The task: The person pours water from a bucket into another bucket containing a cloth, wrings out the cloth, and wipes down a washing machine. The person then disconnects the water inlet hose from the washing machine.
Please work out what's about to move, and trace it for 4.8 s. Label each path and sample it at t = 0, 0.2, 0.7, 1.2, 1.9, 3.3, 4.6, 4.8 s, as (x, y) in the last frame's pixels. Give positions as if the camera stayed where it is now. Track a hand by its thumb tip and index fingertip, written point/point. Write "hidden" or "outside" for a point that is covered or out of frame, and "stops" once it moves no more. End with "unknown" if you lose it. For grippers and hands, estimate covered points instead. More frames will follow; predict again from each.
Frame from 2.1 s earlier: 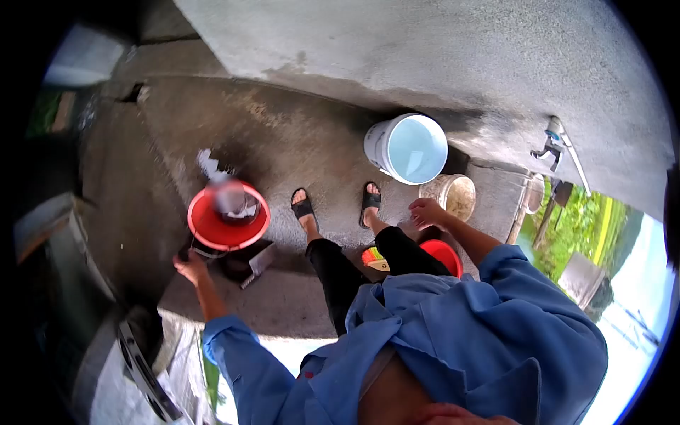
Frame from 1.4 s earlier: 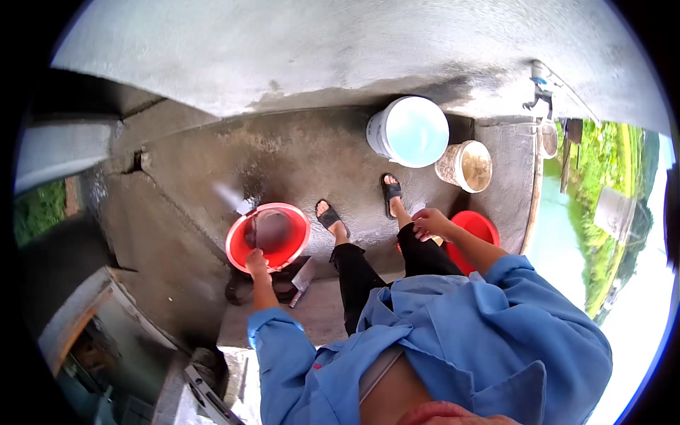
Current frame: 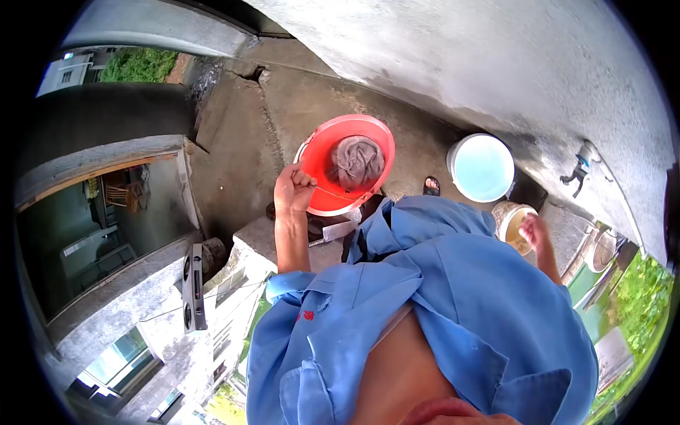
red plastic bucket with wire handle: (344, 166) (328, 160) (352, 144) (377, 139) stops
large white plastic bucket: (480, 168) (480, 168) (480, 168) (480, 168) (484, 173) (466, 167) (415, 159) (415, 159)
gray cleaning cloth: (357, 163) (339, 157) (360, 140) (385, 138) stops
left hand: (298, 161)/(301, 158) (299, 154)/(304, 149) (340, 137)/(344, 136) (363, 128)/(363, 130) (458, 183)/(443, 178) (434, 177)/(430, 167) (391, 178)/(393, 180) (391, 181)/(394, 184)
right hand: (529, 214)/(525, 216) (496, 217)/(496, 217) (442, 222)/(441, 223) (498, 213)/(496, 214) (507, 192)/(510, 189) (496, 190)/(496, 182) (441, 160)/(443, 163) (440, 159)/(443, 162)

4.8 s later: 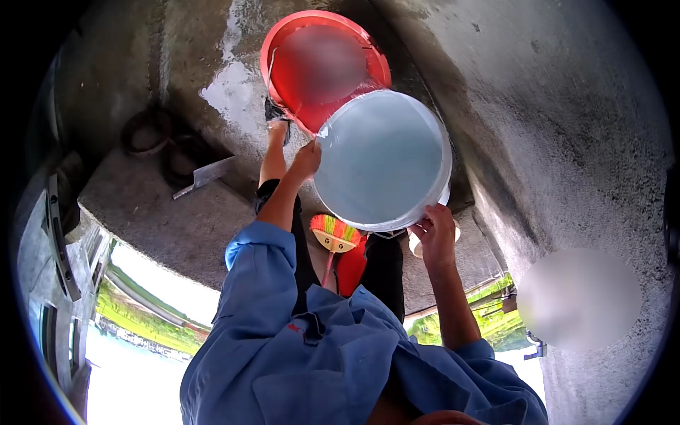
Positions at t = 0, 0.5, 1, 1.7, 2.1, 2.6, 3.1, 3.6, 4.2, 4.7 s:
red plastic bucket with wire handle: (323, 64) (323, 64) (323, 64) (323, 64) (323, 64) (323, 64) (332, 72) (340, 76) (336, 77) (273, 5)
large white plastic bucket: (382, 160) (380, 156) (380, 157) (415, 172) (430, 185) (430, 179) (440, 179) stops
left hand: (316, 142)/(316, 142) (317, 132)/(320, 136) (316, 132)/(319, 135) (371, 182)/(370, 170) (397, 206)/(386, 190) (355, 189)/(353, 175) (194, 235)/(196, 228) (147, 271)/(149, 262) (69, 206)/(76, 199) (41, 146)/(48, 140)
right hand: (430, 208)/(426, 203) (430, 197)/(423, 188) (425, 200)/(421, 191) (467, 196)/(453, 192) (467, 200)/(462, 194) (460, 209)/(464, 212) (311, 44)/(312, 47) (358, 98)/(356, 97) (341, 71)/(340, 82) outside

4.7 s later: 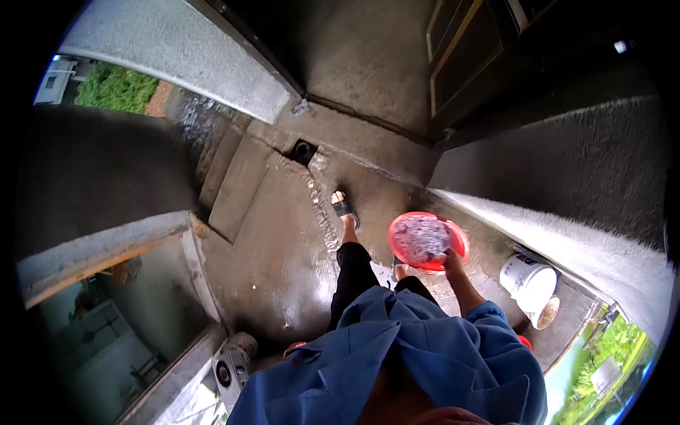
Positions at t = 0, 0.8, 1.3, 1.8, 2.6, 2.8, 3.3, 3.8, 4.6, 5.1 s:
red plastic bucket with wire handle: (427, 241) (329, 118) (355, 17) outside outside outside outside outside stops
gray cleaning cloth: hidden hidden hidden hidden hidden hidden outside (450, 5) outside outside
left hand: (303, 339)/(303, 335) (293, 250)/(293, 250) (219, 114)/(219, 115) outside outside outside outside outside outside outside
right hand: (445, 247)/(445, 251) (330, 107)/(332, 111) (353, 3)/(352, 8) outside outside outside outside outside/(449, 2) outside outside

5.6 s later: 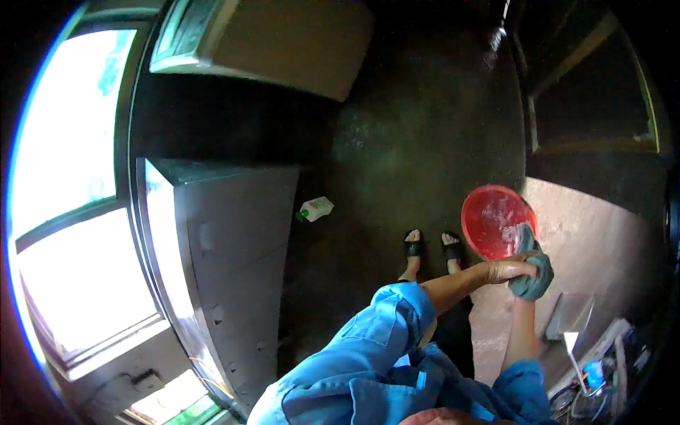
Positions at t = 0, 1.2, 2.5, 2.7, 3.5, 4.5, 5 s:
gray cleaning cloth: (531, 271) (545, 258) (168, 101) (163, 90) (169, 57) (184, 52) (171, 50)
left hand: (538, 276)/(546, 258) (554, 233)/(538, 220) (208, 107)/(210, 97) (159, 116)/(166, 104) (164, 52)/(162, 53) (188, 68)/(180, 55) (170, 40)/(166, 35)
right hand: (536, 254)/(529, 240) (532, 264)/(540, 246) (131, 102)/(139, 95) (160, 59)/(172, 44) outside (183, 1)/(187, 1) outside

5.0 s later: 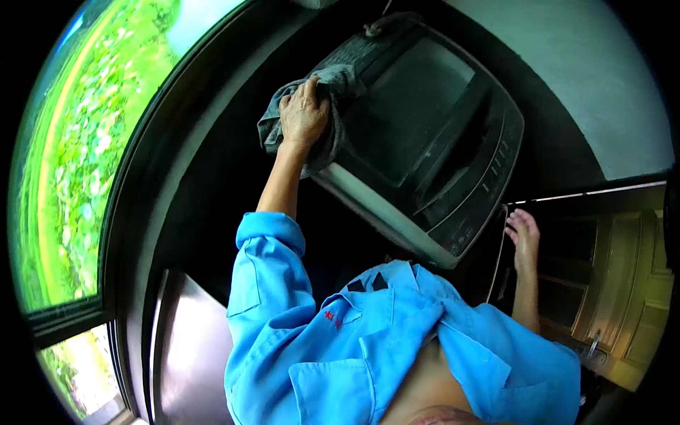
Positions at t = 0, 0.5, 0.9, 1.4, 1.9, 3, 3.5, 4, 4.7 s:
gray cleaning cloth: (310, 115) (310, 110) (317, 101) (359, 64) (394, 88) (319, 89) hidden hidden (302, 95)
left hand: (324, 97)/(315, 75) (321, 125)/(312, 94) (331, 73)/(317, 58) (389, 64)/(378, 39) (399, 98)/(398, 69) (323, 80)/(309, 65) unknown
right hand: (516, 218)/(514, 210) (491, 199)/(502, 191) (484, 201)/(496, 192) (482, 202)/(496, 193) (483, 201)/(496, 191) (483, 194)/(496, 190) unknown

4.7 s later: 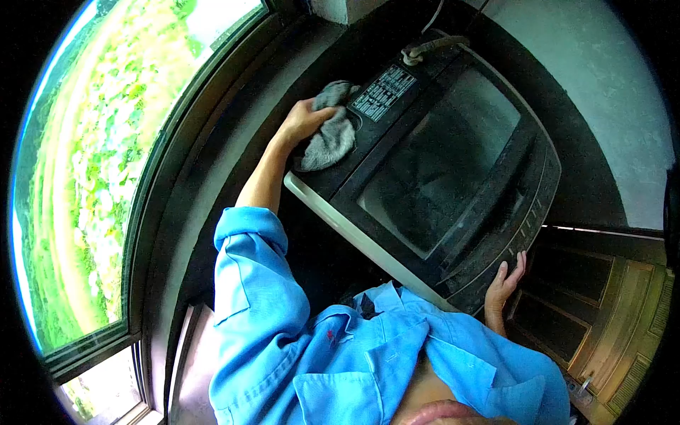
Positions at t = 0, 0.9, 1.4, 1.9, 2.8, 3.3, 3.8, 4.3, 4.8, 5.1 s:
gray cleaning cloth: (329, 130) (396, 128) (359, 157) (351, 144) (321, 187) (384, 249) (337, 198) (445, 296) (372, 235) (425, 277)
left hand: (339, 117)/(325, 112) (399, 147)/(380, 114) (369, 180)/(357, 144) (364, 156)/(341, 126) (330, 208)/(311, 191) (396, 250)/(399, 248) (344, 193)/(325, 187) (454, 314)/(459, 304) (359, 225)/(351, 207) (441, 300)/(444, 287)

